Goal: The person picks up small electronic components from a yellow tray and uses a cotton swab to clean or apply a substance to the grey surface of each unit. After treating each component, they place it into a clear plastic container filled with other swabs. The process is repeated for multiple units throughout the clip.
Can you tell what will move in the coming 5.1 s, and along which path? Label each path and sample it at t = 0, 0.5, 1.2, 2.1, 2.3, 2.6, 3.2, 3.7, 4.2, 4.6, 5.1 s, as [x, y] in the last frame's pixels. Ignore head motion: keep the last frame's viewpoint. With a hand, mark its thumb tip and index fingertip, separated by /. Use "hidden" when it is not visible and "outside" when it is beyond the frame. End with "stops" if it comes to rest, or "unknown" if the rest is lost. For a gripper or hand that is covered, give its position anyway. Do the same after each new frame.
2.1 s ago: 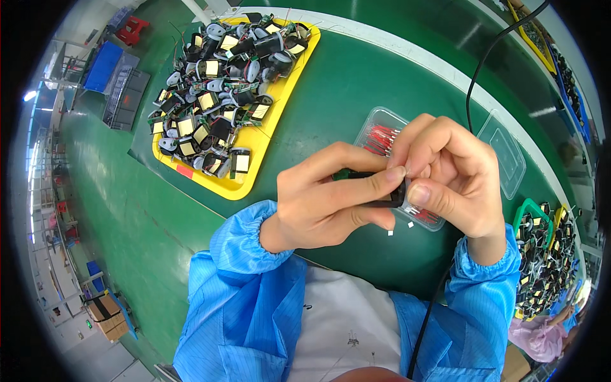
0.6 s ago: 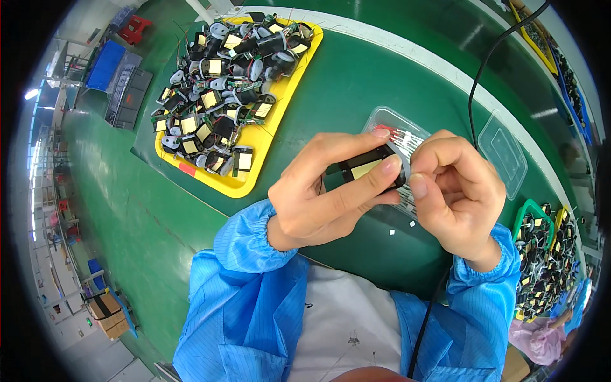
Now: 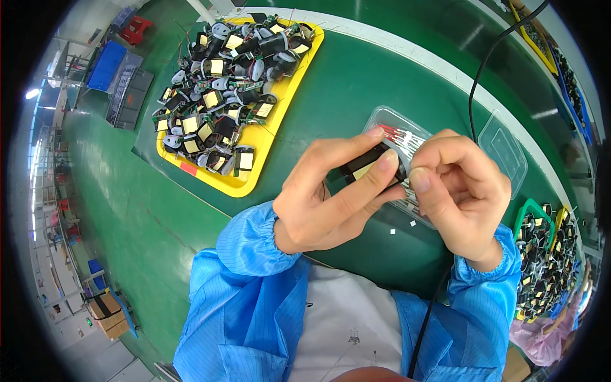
black electronic module with grey cap: [375, 167] [377, 162] [375, 141] [332, 104] [341, 110] [352, 120] [356, 151] [355, 171] [362, 184] stops
white swab-like probe with red wires: hidden hidden hidden hidden [411, 123] [448, 102] [441, 155] [415, 160] [414, 173] [456, 154] [437, 164]
left hand: [392, 193]/[393, 157] [389, 190]/[382, 143] [375, 149]/[368, 101] [320, 99]/[328, 76] [325, 105]/[336, 80] [341, 126]/[359, 94] [356, 149]/[382, 122] [386, 181]/[387, 188] [393, 194]/[394, 198] [385, 198]/[385, 206] [390, 205]/[381, 214]
right hand: [412, 178]/[418, 163] [413, 171]/[418, 160] [388, 167]/[389, 119] [403, 159]/[409, 152] [423, 128]/[424, 122] [456, 109]/[450, 93] [445, 145]/[434, 140] [419, 168]/[410, 155] [417, 175]/[409, 168] [465, 154]/[441, 145] [455, 155]/[437, 143]

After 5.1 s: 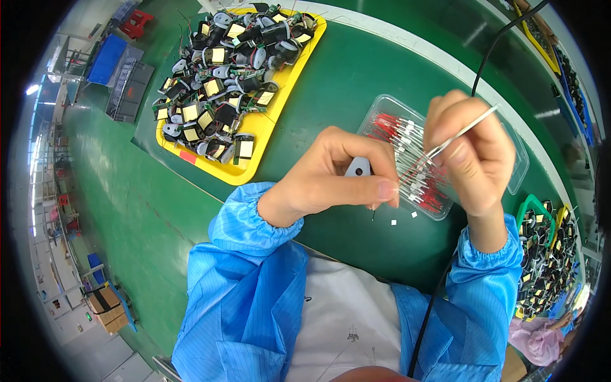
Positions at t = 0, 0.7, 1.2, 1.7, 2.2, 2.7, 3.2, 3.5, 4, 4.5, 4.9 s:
black electronic module with grey cap: [358, 169] [367, 146] [368, 151] [368, 152] [367, 150] [365, 149] [347, 171] [344, 169] [369, 160] [369, 162] [366, 156]
white swab-like probe with red wires: [439, 149] [462, 161] [450, 162] [435, 183] [432, 191] [438, 188] [430, 172] [450, 166] [459, 157] [445, 171] [440, 189]
left hand: [391, 190]/[382, 201] [392, 180]/[379, 125] [393, 184]/[380, 130] [390, 176]/[383, 131] [389, 178]/[378, 128] [386, 174]/[380, 127] [382, 187]/[386, 186] [380, 180]/[379, 176] [395, 204]/[385, 141] [395, 205]/[385, 144] [392, 188]/[386, 137]
right hand: [457, 140]/[439, 128] [461, 174]/[466, 142] [445, 175]/[456, 148] [411, 193]/[434, 167] [403, 201]/[432, 176] [411, 202]/[436, 173] [437, 182]/[431, 159] [468, 169]/[450, 151] [468, 168]/[459, 143] [447, 187]/[453, 158] [423, 198]/[439, 176]

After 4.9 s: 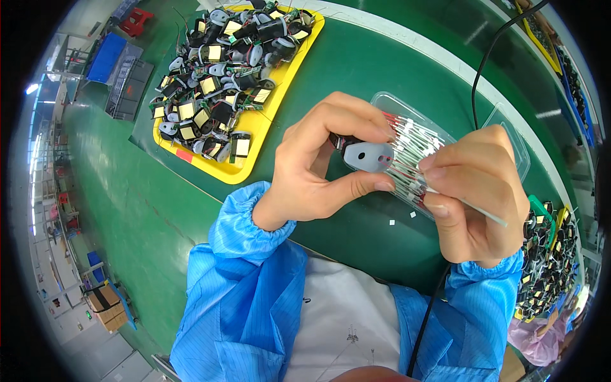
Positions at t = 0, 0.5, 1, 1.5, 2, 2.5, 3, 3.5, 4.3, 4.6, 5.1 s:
black electronic module with grey cap: [364, 155] [371, 153] [366, 131] [371, 147] [434, 105] [409, 118] [407, 114] [412, 123] [402, 111] [513, 91] [500, 70]
white swab-like probe with red wires: [440, 191] [407, 165] [408, 135] [403, 153] [440, 123] [427, 135] [432, 133] [433, 139] [434, 109] [541, 97] hidden
left hand: [390, 188]/[384, 136] [394, 196]/[381, 131] [386, 163]/[376, 117] [388, 175]/[382, 136] [428, 139]/[418, 100] [419, 151]/[409, 117] [418, 158]/[411, 113] [421, 157]/[410, 120] [417, 134]/[414, 98] [340, 59]/[315, 30] [257, 74]/[231, 82]
right hand: [422, 200]/[440, 177] [402, 171]/[412, 151] [409, 143]/[415, 128] [403, 155]/[405, 145] [437, 124]/[446, 119] [421, 135]/[430, 132] [431, 140]/[441, 125] [430, 140]/[438, 132] [419, 133]/[429, 106] [529, 99]/[525, 83] [503, 63]/[505, 73]

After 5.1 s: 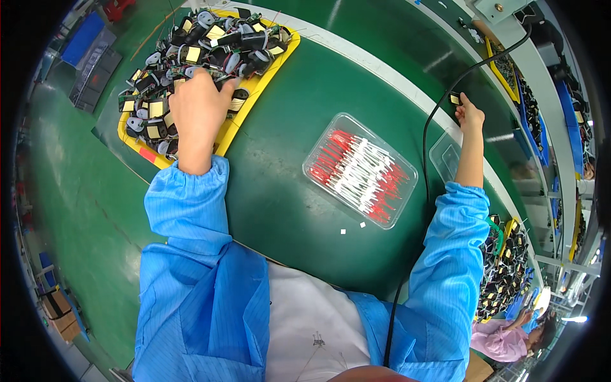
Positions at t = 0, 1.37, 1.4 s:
black electronic module with grey cap: [455, 99] [459, 116] [459, 116]
left hand: [230, 83]/[204, 86] [346, 135]/[350, 105] [343, 133]/[349, 105]
right hand: [460, 93]/[460, 102] [387, 161]/[392, 161] [395, 160]/[399, 160]

